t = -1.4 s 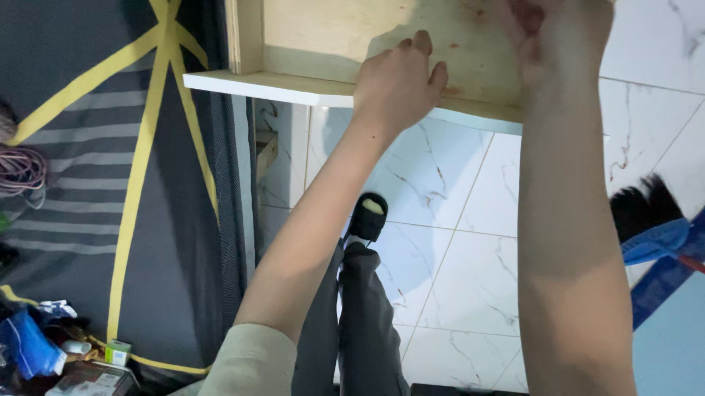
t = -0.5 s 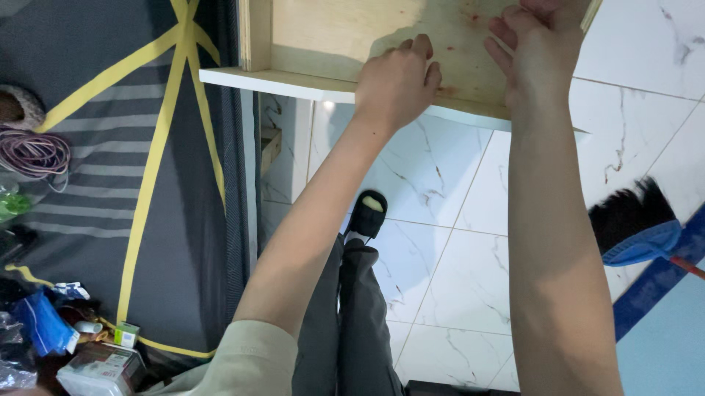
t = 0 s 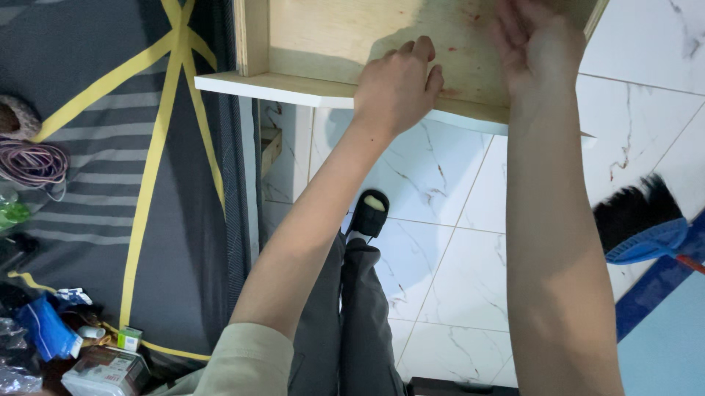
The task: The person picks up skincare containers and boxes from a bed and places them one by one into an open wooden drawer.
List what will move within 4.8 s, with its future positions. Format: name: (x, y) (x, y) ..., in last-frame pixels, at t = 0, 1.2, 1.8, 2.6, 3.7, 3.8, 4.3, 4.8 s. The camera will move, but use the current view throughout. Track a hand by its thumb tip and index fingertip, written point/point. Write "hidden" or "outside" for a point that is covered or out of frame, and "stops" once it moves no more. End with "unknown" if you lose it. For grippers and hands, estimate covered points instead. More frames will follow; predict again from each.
left hand: (435, 69)/(423, 60) (368, 131)/(377, 115) (150, 255)/(157, 237) outside outside outside outside outside
right hand: (528, 3)/outside (463, 98)/(465, 82) (122, 234)/(120, 218) outside outside outside outside outside

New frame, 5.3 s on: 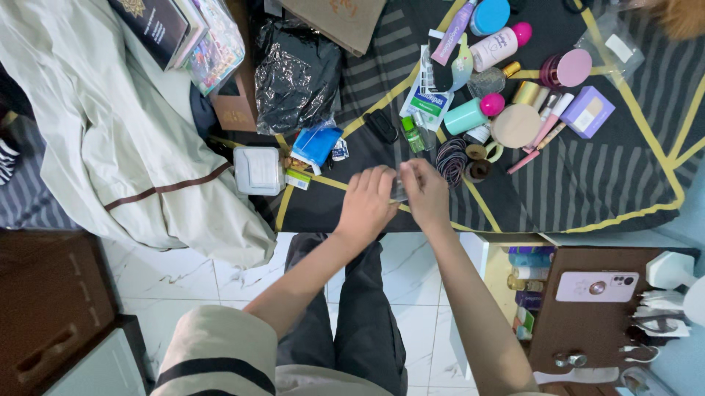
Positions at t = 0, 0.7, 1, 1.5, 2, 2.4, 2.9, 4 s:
clear plastic jar: (394, 187) (367, 177) (369, 169) (402, 177) (413, 182) (414, 184) (415, 182) (419, 187)
round translucent jar lid: (403, 184) (410, 173) (406, 165) stops
tan hair tie: (476, 152) (476, 152) (476, 152) (469, 153) (412, 180) hidden hidden (408, 184)
dark brown hair tie: (478, 169) (478, 169) (478, 169) (478, 169) (478, 169) (478, 169) (474, 171) (492, 182)
left hand: (395, 205)/(393, 176) (366, 199)/(366, 164) (373, 189)/(368, 154) (404, 200)/(400, 160) (408, 201)/(413, 165) (413, 202)/(418, 164) (420, 203)/(418, 165) (417, 205)/(423, 168)
right hand: (403, 167)/(406, 166) (405, 193)/(405, 158) (420, 177)/(435, 153) (474, 159)/(485, 149) (426, 185)/(438, 179) (417, 187)/(416, 179) (483, 175)/(487, 168) (486, 173)/(504, 163)

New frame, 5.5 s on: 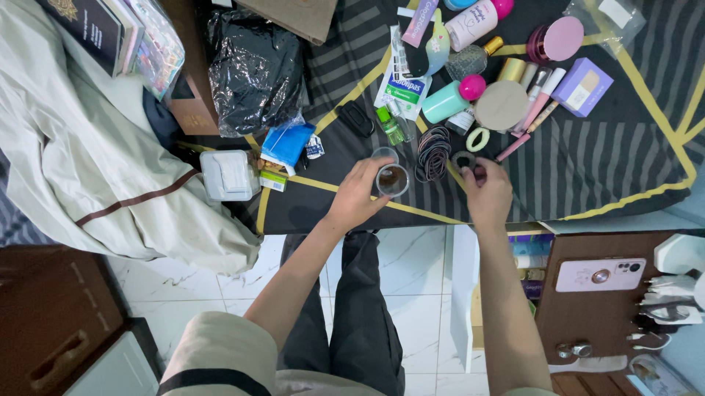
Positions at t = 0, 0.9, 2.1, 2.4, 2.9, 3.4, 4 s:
clear plastic jar: (391, 180) (397, 181) (401, 191) (393, 190) (360, 175) (357, 173) (364, 186)
round translucent jar lid: (384, 157) (384, 157) (384, 157) (384, 157) (381, 154) (381, 167) (374, 183)
dark gray hair tie: (464, 163) (399, 179) hidden hidden hidden hidden hidden
pale green hair tie: (477, 140) (477, 140) (405, 194) (393, 187) (359, 174) (353, 170) (356, 186)
left hand: (388, 197)/(391, 160) (392, 195)/(399, 160) (393, 206)/(399, 170) (391, 207)/(396, 173) (367, 189)/(353, 160) (357, 187)/(351, 155) (367, 208)/(368, 165)
right hand: (466, 169)/(477, 160) (397, 185)/(401, 181) (415, 204)/(415, 198) (391, 199)/(397, 195) (380, 167)/(398, 145) (373, 180)/(384, 149) (367, 205)/(372, 165)

